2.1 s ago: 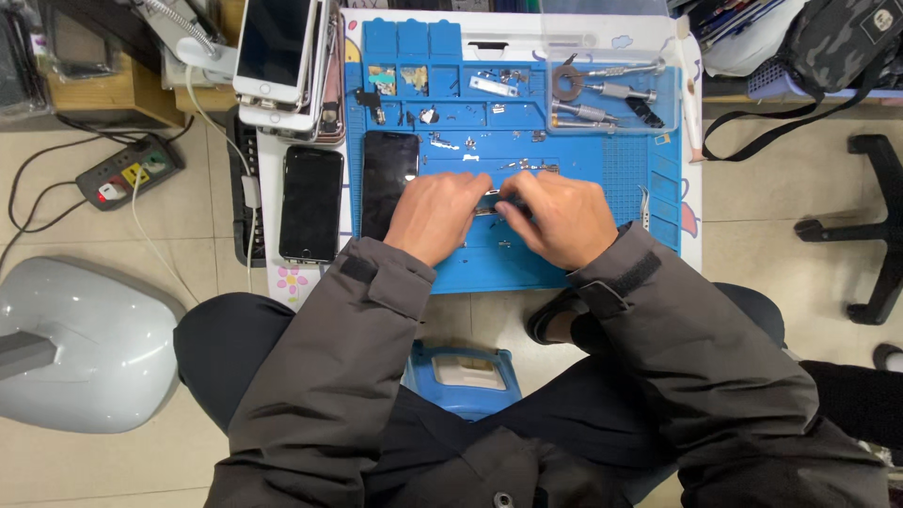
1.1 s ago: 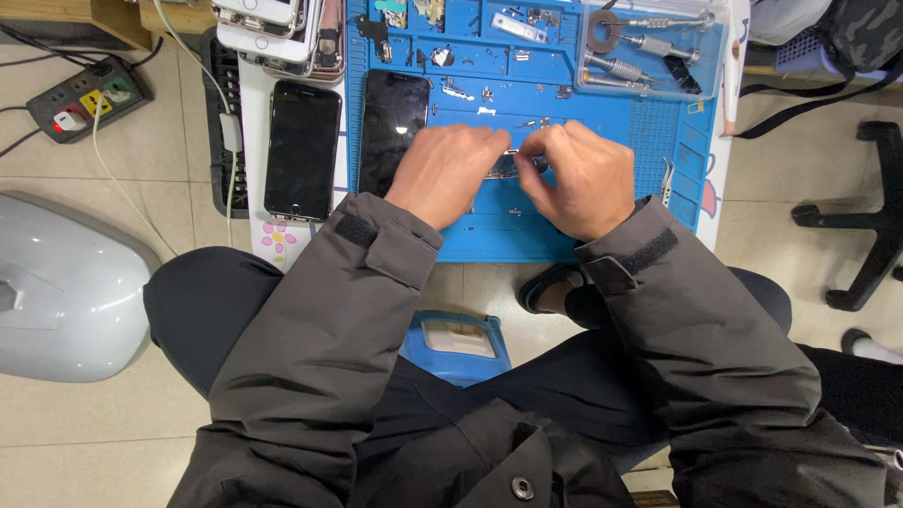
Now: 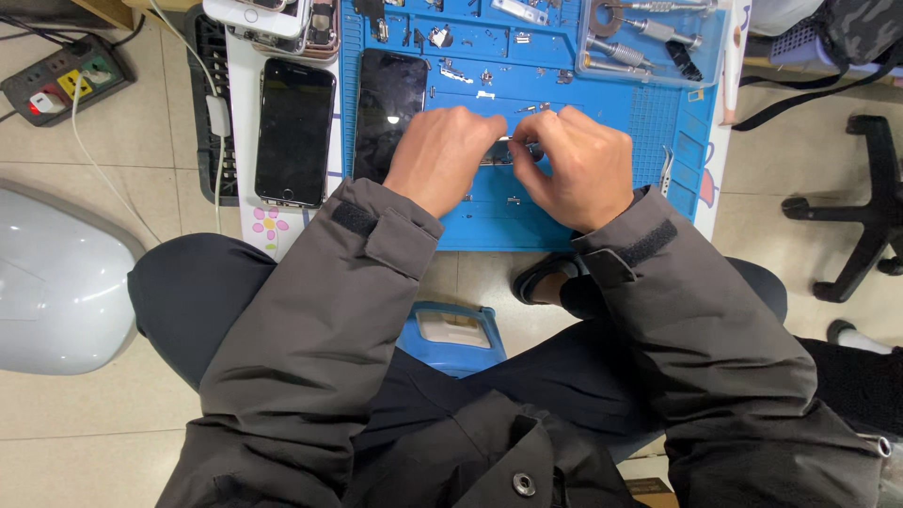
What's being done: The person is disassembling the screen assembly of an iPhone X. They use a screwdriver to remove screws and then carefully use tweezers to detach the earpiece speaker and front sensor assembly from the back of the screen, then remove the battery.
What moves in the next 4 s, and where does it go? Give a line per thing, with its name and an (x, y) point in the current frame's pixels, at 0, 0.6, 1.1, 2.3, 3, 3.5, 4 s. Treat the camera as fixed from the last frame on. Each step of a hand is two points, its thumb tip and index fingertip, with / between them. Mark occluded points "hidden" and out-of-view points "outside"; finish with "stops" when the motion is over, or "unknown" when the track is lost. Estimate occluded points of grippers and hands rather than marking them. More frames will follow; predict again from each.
left hand: (468, 139)/(502, 115) (461, 141)/(481, 148) (468, 139)/(484, 144) (473, 143)/(493, 138) (487, 153)/(494, 142) (485, 151)/(488, 148) (481, 150)/(486, 146)
right hand: (519, 141)/(522, 139) (520, 131)/(524, 134) (517, 133)/(522, 135) (516, 135)/(509, 99) (526, 126)/(517, 113) (525, 140)/(516, 118) (521, 126)/(521, 112)

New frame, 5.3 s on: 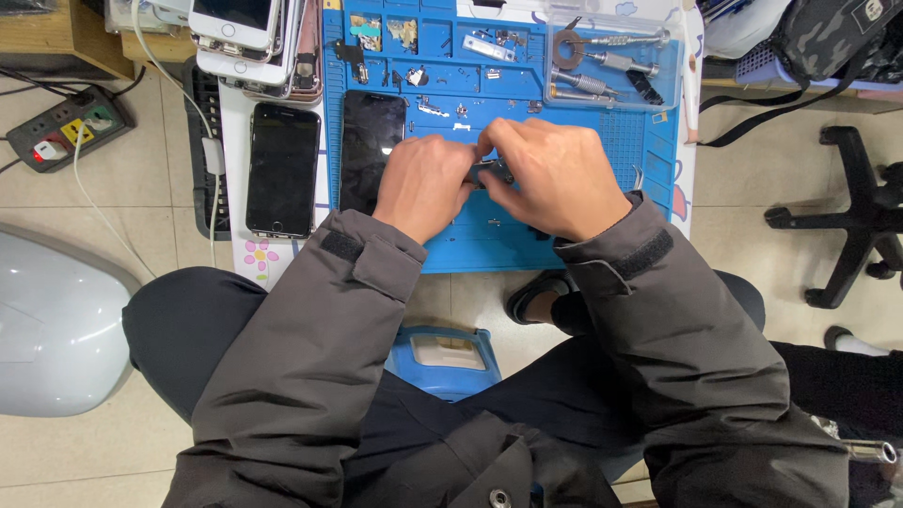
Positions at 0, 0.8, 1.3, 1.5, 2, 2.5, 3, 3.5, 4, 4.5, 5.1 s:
blue precision screwdriver: (502, 172) (531, 162) (510, 168) (505, 168) (503, 170) (501, 166) (503, 168) (500, 171) (506, 171) (536, 168) (565, 178)
left hand: (464, 178)/(457, 177) (462, 177)/(475, 154) (461, 181)/(475, 157) (462, 181)/(474, 160) (463, 179)/(476, 154) (462, 179)/(475, 149) (461, 181)/(475, 150) (463, 177)/(461, 173) (464, 180)/(461, 175) (464, 185)/(474, 164) (466, 183)/(477, 167)
right hand: (489, 167)/(491, 152) (505, 161)/(516, 153) (485, 167)/(501, 157) (486, 169)/(499, 158) (486, 169)/(496, 160) (489, 162)/(494, 160) (488, 162)/(491, 157) (486, 160)/(483, 151) (494, 168)/(490, 155) (518, 165)/(524, 156) (557, 168)/(556, 169)

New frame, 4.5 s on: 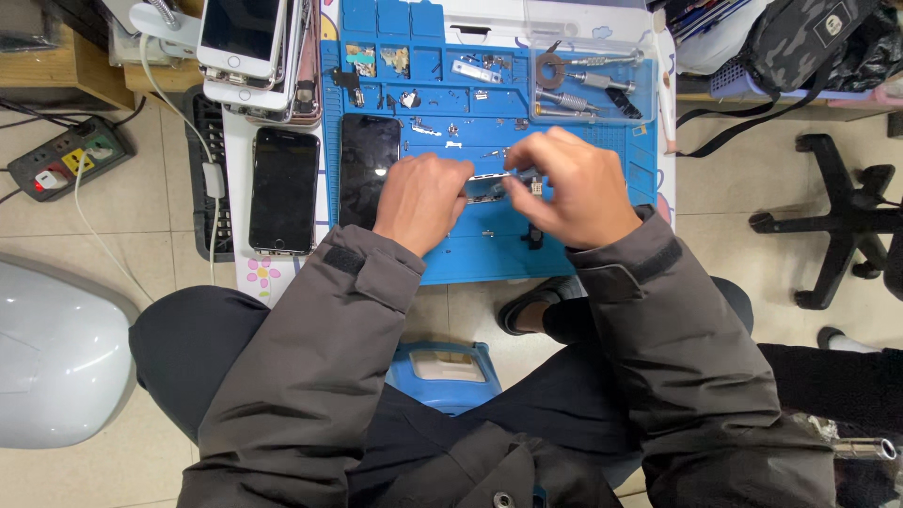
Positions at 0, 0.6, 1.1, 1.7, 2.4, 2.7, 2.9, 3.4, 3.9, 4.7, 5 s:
blue precision screwdriver: (525, 178) (552, 187) (524, 183) (525, 179) (522, 181) hidden hidden hidden hidden hidden hidden
left hand: (457, 198)/(466, 178) (460, 196)/(470, 180) (458, 191)/(463, 191) (456, 191)/(463, 191) (458, 191)/(467, 185) (461, 189)/(459, 189) (462, 191)/(455, 195) (464, 191)/(458, 192) (462, 191)/(458, 193) (458, 192)/(466, 187) (458, 192)/(464, 188)
right hand: (508, 176)/(513, 168) (544, 178)/(543, 179) (508, 179)/(511, 181) (510, 176)/(513, 180) (506, 175)/(510, 176) (484, 162)/(497, 163) (494, 163)/(492, 150) (497, 171)/(494, 154) (498, 180)/(490, 156) (500, 179)/(497, 161) (496, 179)/(500, 171)

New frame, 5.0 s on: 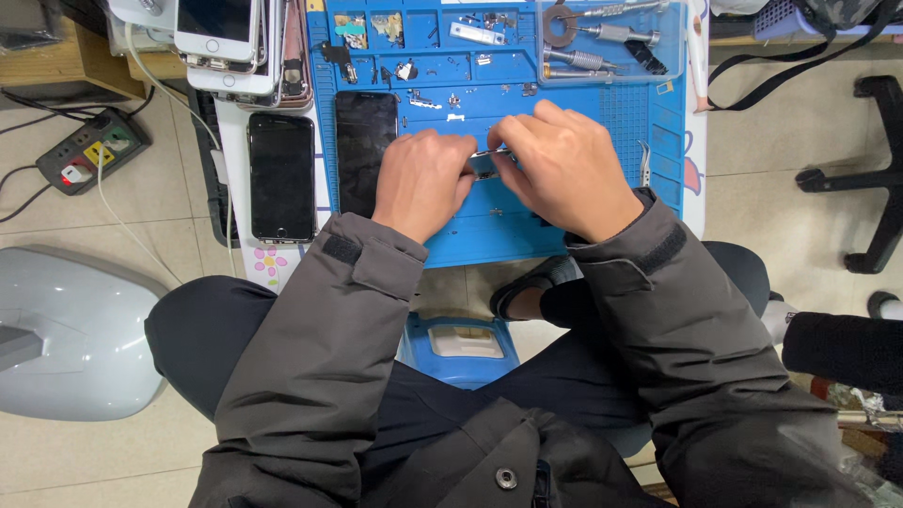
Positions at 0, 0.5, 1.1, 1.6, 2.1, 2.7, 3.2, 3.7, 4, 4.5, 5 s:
blue precision screwdriver: hidden (505, 161) (511, 160) (638, 135) (675, 126) (646, 121) (629, 117) (618, 111) (627, 114) (642, 120) (641, 127)
right hand: (501, 155)/(504, 147) (492, 163)/(504, 142) (516, 158)/(507, 149) (626, 120)/(640, 127) (663, 120)/(668, 106) (638, 115)/(638, 105) (626, 114)/(619, 96) (621, 111)/(608, 92) (621, 114)/(608, 91) (638, 118)/(639, 103) (639, 127)/(632, 113)

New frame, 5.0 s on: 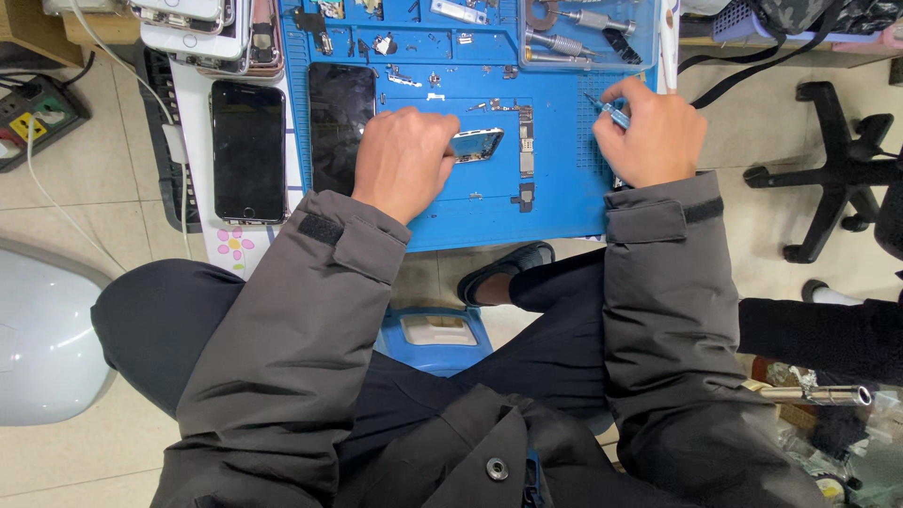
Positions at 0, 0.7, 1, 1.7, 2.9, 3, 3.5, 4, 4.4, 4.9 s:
blue precision screwdriver: (617, 116) (605, 115) (582, 130) (517, 170) (516, 167) (516, 167) (517, 165) (514, 162) (512, 163) (500, 159)
left hand: (449, 148)/(440, 156) (444, 146)/(436, 158) (443, 143)/(436, 158) (446, 144)/(441, 156) (443, 142)/(438, 156) (444, 142)/(439, 157) (442, 140)/(439, 156) (443, 140)/(439, 154) (441, 155)/(452, 139) (440, 153)/(457, 125)
right hand: (615, 115)/(608, 101) (602, 113)/(586, 93) (604, 117)/(584, 94) (493, 177)/(489, 162) (489, 169)/(485, 157) (488, 168)/(485, 157) (488, 164)/(485, 157) (486, 162)/(483, 156) (490, 161)/(484, 157) (477, 149)/(490, 154)

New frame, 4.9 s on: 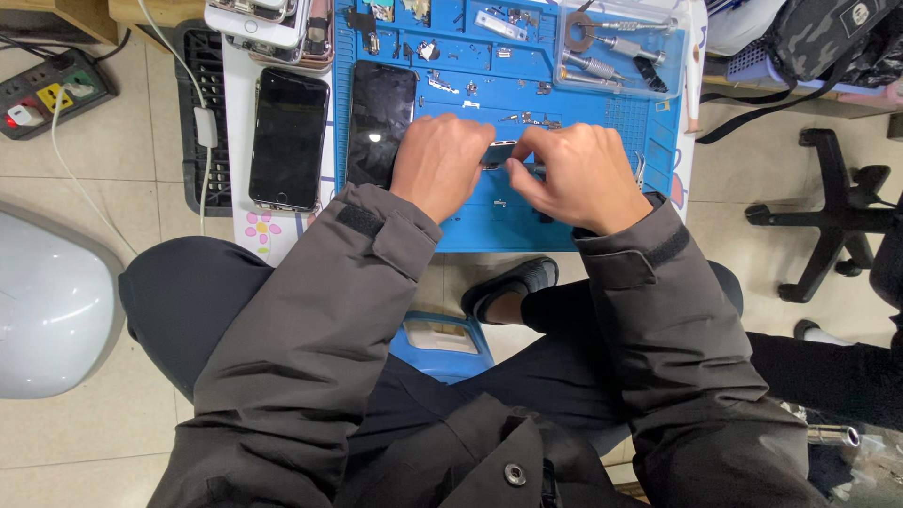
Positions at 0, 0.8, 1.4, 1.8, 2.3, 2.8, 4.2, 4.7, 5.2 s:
blue precision screwdriver: (533, 168) (525, 160) (518, 154) (525, 149) (518, 152) stops
left hand: (470, 159)/(490, 133) (472, 157)/(481, 148) (473, 158)/(474, 152) (476, 161)/(483, 143) (474, 160)/(483, 146) (472, 165)/(479, 155) (468, 153)/(475, 150) (471, 153)/(468, 157) (469, 151)/(476, 154)
right hand: (513, 157)/(524, 163) (512, 135)/(504, 125) (506, 144)/(510, 133) (511, 144)/(520, 137) (505, 147)/(518, 144) (510, 138)/(516, 138) (516, 142)/(510, 131) (501, 134)/(511, 136) (507, 145)/(507, 132)

